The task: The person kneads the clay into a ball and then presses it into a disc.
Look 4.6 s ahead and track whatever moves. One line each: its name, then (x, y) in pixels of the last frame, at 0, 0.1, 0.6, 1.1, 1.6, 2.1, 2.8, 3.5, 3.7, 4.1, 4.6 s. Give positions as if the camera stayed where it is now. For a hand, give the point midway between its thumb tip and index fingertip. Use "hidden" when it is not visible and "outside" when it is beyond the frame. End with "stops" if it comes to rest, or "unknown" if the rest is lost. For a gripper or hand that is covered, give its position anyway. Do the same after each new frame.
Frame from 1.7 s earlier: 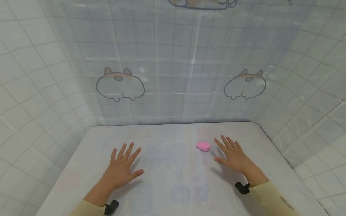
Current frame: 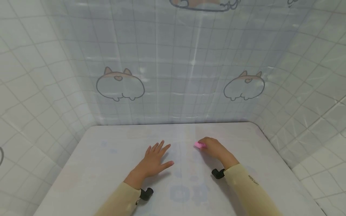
pink modeling clay: (200, 145) (199, 145) (190, 143) (181, 144) (173, 146) (169, 147) (176, 152) (175, 155) (175, 154) (179, 155) (176, 157)
left hand: (166, 155) (168, 153) (171, 145) (171, 136) (165, 133) (159, 133) (168, 136) (163, 132) (162, 131) (169, 135) (161, 131)
right hand: (196, 147) (195, 147) (185, 146) (176, 147) (168, 150) (167, 148) (180, 125) (174, 132) (175, 133) (178, 129) (171, 131)

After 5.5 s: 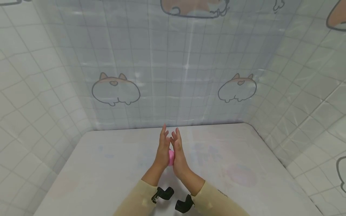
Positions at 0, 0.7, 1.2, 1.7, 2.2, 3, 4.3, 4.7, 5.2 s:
right hand: (172, 134) (176, 126) (170, 129) (167, 133) (170, 131) (172, 121) (167, 136) (171, 131) (172, 126)

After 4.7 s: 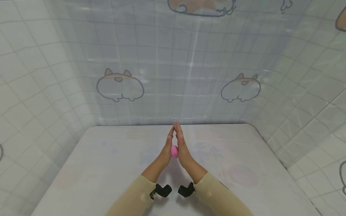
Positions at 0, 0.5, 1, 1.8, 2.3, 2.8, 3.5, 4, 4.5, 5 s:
left hand: (166, 130) (167, 132) (163, 130) (159, 127) (170, 137) (168, 137) (160, 130) (167, 132) (171, 135) (166, 134)
right hand: (174, 128) (176, 123) (169, 130) (169, 137) (176, 129) (173, 126) (167, 136) (175, 131) (179, 123) (173, 130)

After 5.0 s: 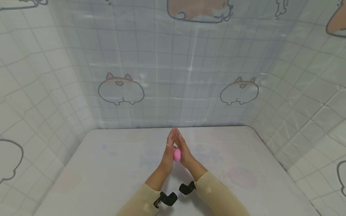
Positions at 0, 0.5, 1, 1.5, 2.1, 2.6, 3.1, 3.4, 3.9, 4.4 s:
pink modeling clay: (177, 155) (172, 155) (177, 154) (181, 154) (176, 155) (173, 157) (180, 157) (181, 156) (176, 157) (168, 153)
left hand: (166, 136) (161, 132) (168, 137) (171, 140) (164, 134) (162, 132) (172, 142) (172, 143) (164, 138) (156, 130)
right hand: (173, 132) (168, 137) (178, 129) (179, 125) (172, 135) (170, 139) (179, 130) (179, 127) (171, 134) (165, 136)

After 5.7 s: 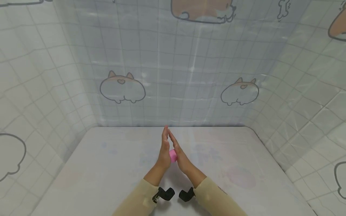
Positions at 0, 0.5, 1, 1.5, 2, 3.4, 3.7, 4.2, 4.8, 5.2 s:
pink modeling clay: (173, 155) (176, 157) (180, 157) (174, 158) (175, 156) (178, 157) (176, 157) (178, 159) (180, 158) (176, 158)
left hand: (161, 133) (165, 136) (173, 140) (164, 135) (165, 134) (169, 136) (168, 134) (170, 140) (169, 141) (164, 137)
right hand: (168, 138) (173, 138) (177, 131) (169, 137) (173, 135) (173, 136) (174, 137) (178, 134) (176, 132) (169, 139)

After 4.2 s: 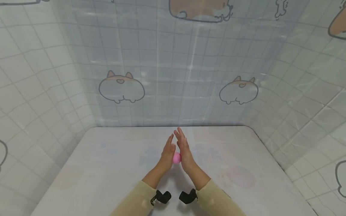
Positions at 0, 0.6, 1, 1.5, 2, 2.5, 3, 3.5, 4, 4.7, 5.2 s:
pink modeling clay: (177, 158) (178, 156) (174, 157) (170, 156) (177, 155) (177, 155) (174, 156) (177, 156) (179, 158) (171, 157) (176, 157)
left hand: (169, 139) (168, 140) (162, 136) (157, 132) (169, 138) (167, 137) (163, 134) (170, 139) (171, 139) (161, 133) (169, 139)
right hand: (176, 133) (174, 131) (167, 138) (166, 140) (174, 131) (175, 131) (171, 137) (178, 131) (176, 133) (167, 138) (174, 133)

